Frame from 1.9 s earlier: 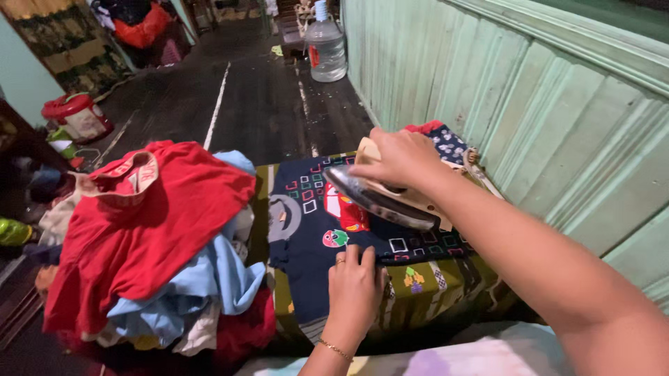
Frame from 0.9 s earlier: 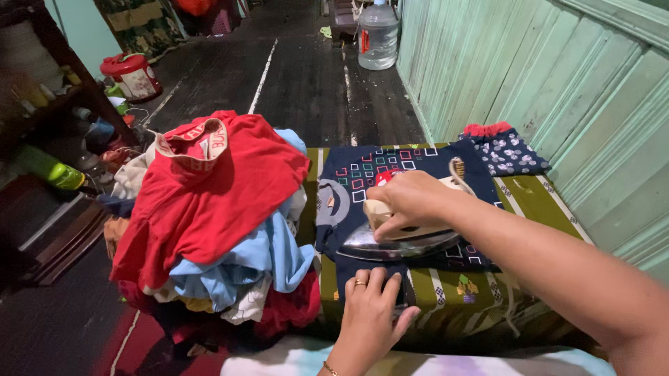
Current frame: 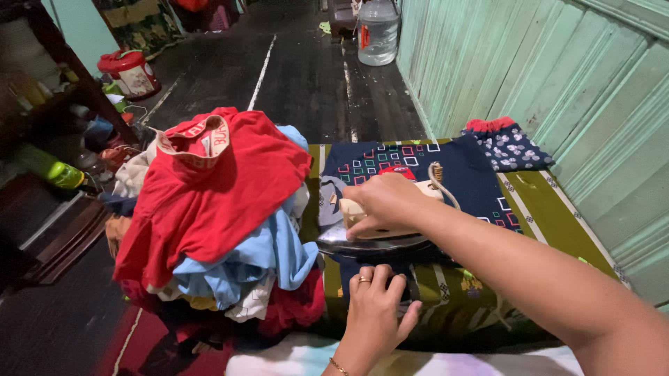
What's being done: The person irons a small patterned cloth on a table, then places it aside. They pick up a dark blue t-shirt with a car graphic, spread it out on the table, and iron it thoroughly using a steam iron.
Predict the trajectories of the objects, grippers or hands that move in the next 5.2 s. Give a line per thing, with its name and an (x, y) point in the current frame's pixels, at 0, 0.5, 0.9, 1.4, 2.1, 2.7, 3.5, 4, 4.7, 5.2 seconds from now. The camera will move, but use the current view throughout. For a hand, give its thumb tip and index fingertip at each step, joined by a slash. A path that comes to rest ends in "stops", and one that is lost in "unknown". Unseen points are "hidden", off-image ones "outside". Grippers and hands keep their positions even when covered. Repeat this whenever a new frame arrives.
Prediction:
cream and chrome clothes iron: (380, 227) (385, 227) (389, 228) (410, 236) (458, 228) (496, 231) (502, 233) (501, 234) (500, 244) (483, 240)
left hand: (416, 307)/(401, 281) (417, 307)/(402, 284) (416, 307)/(403, 283) (355, 283)/(348, 277) (385, 252)/(378, 227) (414, 273)/(413, 256) (432, 267)/(430, 267) (443, 282)/(435, 267) (399, 263)/(396, 238) (398, 262)/(396, 234)
right hand: (349, 239)/(361, 205) (349, 241)/(363, 206) (354, 238)/(367, 207) (380, 252)/(386, 216) (417, 224)/(432, 199) (456, 231)/(473, 208) (462, 236)/(478, 210) (461, 235)/(477, 210) (471, 255)/(475, 224) (453, 251)/(465, 219)

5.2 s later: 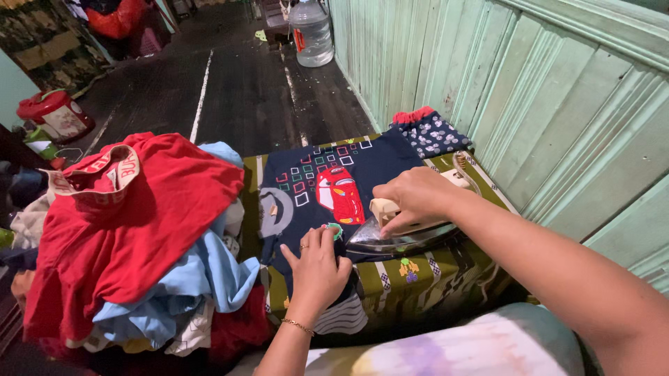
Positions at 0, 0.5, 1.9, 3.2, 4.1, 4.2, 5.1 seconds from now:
cream and chrome clothes iron: (410, 222) (438, 221) (406, 172) (434, 203) (372, 197) (363, 186) (411, 217)
left hand: (340, 259)/(334, 232) (356, 264)/(353, 230) (396, 267)/(402, 243) (394, 272)/(401, 248) (398, 273)/(404, 251) (398, 272)/(403, 249) (395, 275)/(399, 257)
right hand: (384, 239)/(392, 205) (402, 229)/(415, 202) (376, 146)/(403, 133) (398, 200)/(415, 180) (338, 202)/(351, 178) (330, 190)/(343, 167) (384, 230)/(392, 202)

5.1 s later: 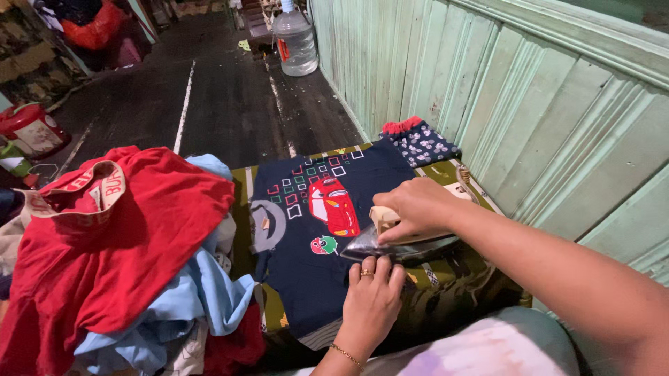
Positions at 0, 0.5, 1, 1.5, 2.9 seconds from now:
cream and chrome clothes iron: (408, 230) (423, 209) (370, 175) (393, 191) (400, 211)
left hand: (393, 289)/(397, 271) (394, 278)/(399, 248) (399, 277)/(402, 249) stops
right hand: (382, 244)/(388, 215) (387, 199)/(409, 180) (341, 141)/(360, 134) (373, 141)/(388, 136) (364, 175)/(380, 167)

